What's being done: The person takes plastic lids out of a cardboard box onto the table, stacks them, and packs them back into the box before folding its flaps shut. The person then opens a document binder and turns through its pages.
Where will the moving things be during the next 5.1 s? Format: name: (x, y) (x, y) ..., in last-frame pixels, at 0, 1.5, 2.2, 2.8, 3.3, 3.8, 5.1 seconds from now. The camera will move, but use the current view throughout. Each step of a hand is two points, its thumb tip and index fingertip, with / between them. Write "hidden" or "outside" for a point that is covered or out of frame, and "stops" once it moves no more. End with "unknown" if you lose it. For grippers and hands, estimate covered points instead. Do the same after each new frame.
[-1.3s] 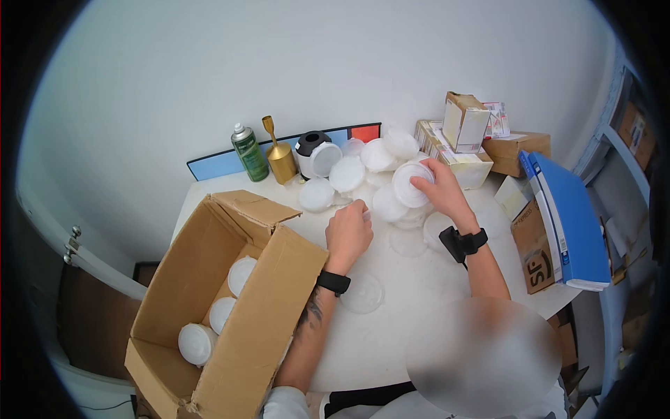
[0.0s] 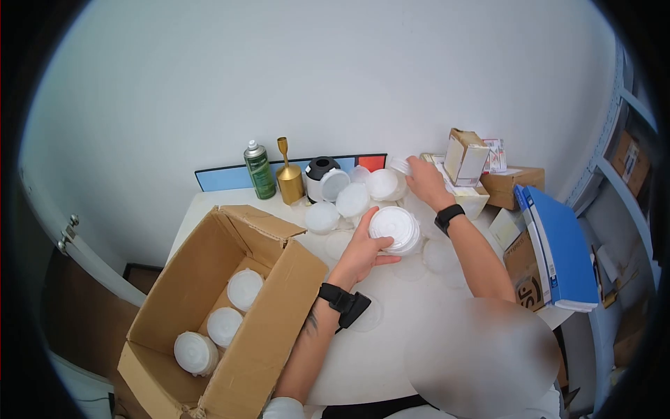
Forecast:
stack of white plastic lids: (394, 228) (414, 282) (426, 276) (427, 266) (428, 241) (213, 309) (214, 316)
left hand: (391, 238)/(378, 210) (417, 247)/(417, 257) (427, 265)/(416, 265) (430, 260)/(422, 249) (421, 257)/(418, 244) (426, 274)/(425, 270) (429, 298)/(423, 286)
right hand: (406, 182)/(407, 162) (411, 298)/(422, 267) (421, 288)/(434, 264) (425, 279)/(440, 242) (441, 248)/(448, 224) (199, 309)/(201, 288) (219, 342)/(176, 323)

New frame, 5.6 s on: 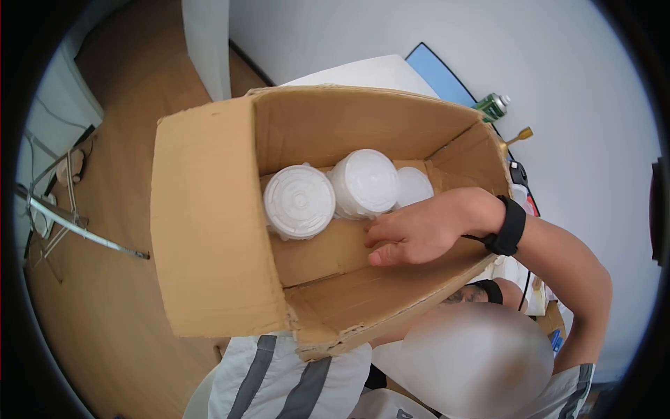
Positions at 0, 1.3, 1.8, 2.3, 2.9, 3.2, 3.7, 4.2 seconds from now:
stack of white plastic lids: hidden (542, 317) (513, 278) (532, 282) (529, 285) (505, 307) (511, 314) (502, 330)
left hand: (504, 336)/(498, 320) (493, 292)/(509, 275) (495, 291)/(499, 273) (499, 285)/(495, 274) (538, 251)/(525, 261) (524, 290)/(508, 293) (506, 311)/(505, 293) (458, 329)/(484, 299)
right hand: (367, 251)/(379, 243) (543, 318)/(547, 315) (519, 277)/(520, 281) (543, 280)/(540, 273) (537, 287)/(538, 279) (497, 311)/(520, 300) (504, 321)/(518, 313) (506, 335)/(503, 317)

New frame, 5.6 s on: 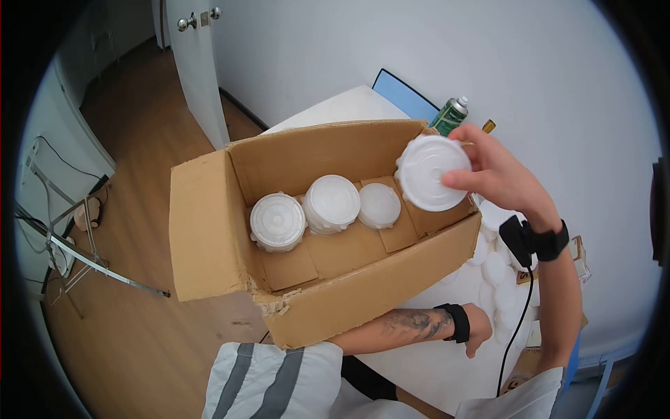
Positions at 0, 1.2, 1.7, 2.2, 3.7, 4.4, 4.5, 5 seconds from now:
stack of white plastic lids: (432, 173) (387, 204) (394, 206) (390, 202) (399, 188) stops
stack of white plastic lids: hidden hidden hidden hidden hidden (498, 308) (510, 303) (550, 282)
left hand: (467, 354)/(467, 340) (461, 320)/(464, 311) (463, 315)/(465, 306) (459, 304)/(461, 295) (491, 294)/(489, 287) (482, 304)/(508, 294) (509, 313)/(520, 296) (524, 258)/(521, 268)
right hand: (443, 177)/(446, 154) (393, 225)/(379, 177) (413, 221)/(387, 182) (399, 222)/(375, 177) (562, 208)/(569, 194) (501, 324)/(513, 306) (513, 315)/(522, 302) (550, 292)/(565, 287)

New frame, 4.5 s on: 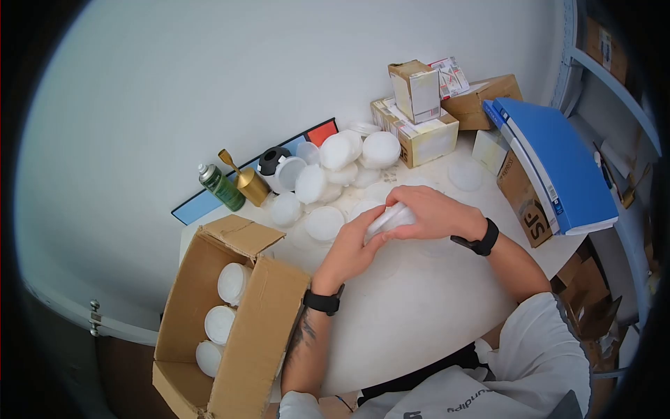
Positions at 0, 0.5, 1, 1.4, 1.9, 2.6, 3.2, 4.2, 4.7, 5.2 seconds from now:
stack of white plastic lids: (388, 221) (370, 173) (360, 204) (355, 160) (197, 362) (206, 362) stops
left hand: (388, 236)/(384, 208) (331, 197)/(354, 192) (329, 195)/(353, 196) (316, 200)/(359, 209) (389, 237)/(387, 236) (370, 242)/(363, 236) (361, 244)/(344, 223) (296, 198)/(337, 180) (297, 199)/(326, 185) (300, 201)/(331, 190)
right hand: (394, 232)/(393, 207) (375, 186)/(381, 159) (357, 233)/(366, 197) (354, 196)/(357, 156) (207, 381)/(190, 350) (216, 373)/(185, 353) (354, 169)/(324, 144) (354, 180)/(358, 150) (371, 171)/(377, 144) (358, 210)/(358, 164)

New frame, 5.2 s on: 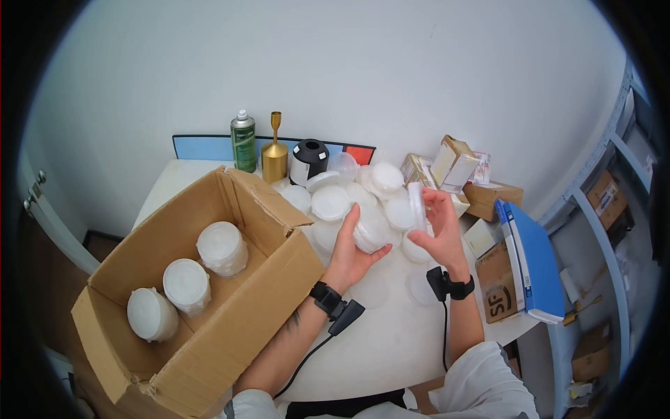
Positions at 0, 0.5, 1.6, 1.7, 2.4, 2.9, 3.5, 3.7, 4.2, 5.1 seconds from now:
stack of white plastic lids: (371, 229) (386, 231) (171, 328) (172, 330) (189, 337) (189, 349) (197, 338) stops
left hand: (353, 203)/(374, 208) (360, 206)/(394, 210) (360, 227)/(374, 232) (352, 228)/(366, 233) (329, 232)/(342, 234) (315, 233)/(327, 235) (307, 238)/(317, 240) (301, 239)/(310, 241) (383, 233)/(388, 238) (354, 257)/(340, 240)
right hand: (402, 236)/(417, 200) (377, 257)/(395, 216) (174, 356)/(166, 308) (165, 350)/(169, 313) (176, 340)/(179, 309) (196, 347)/(169, 328) (233, 314)/(230, 296) (234, 309)/(234, 296) (232, 295)/(243, 289) (393, 223)/(411, 201)

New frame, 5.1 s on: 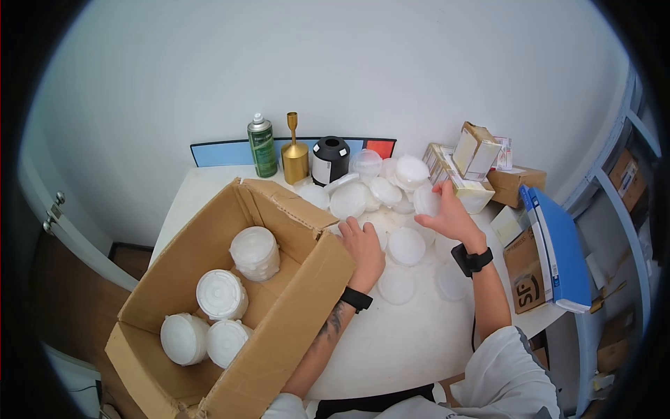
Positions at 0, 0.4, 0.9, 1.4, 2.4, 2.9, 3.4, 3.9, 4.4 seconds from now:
stack of white plastic lids: (426, 202) (420, 201) (403, 216) (424, 199) (267, 309) (269, 311) (271, 308) (268, 299) (267, 294)
left hand: (381, 253)/(367, 237) (383, 247)/(374, 226) (376, 195)/(400, 189) (370, 196)/(405, 204) (433, 224)/(436, 230) (428, 243)/(428, 247) (419, 242)/(420, 245) (428, 241)/(426, 243) (434, 249)/(429, 251)
right hand: (419, 216)/(435, 192) (422, 225)/(433, 195) (410, 245)/(421, 204) (411, 228)/(424, 182) (262, 319)/(278, 301) (262, 333)/(258, 296) (263, 332)/(264, 294) (255, 324)/(276, 287) (207, 206)/(234, 195)

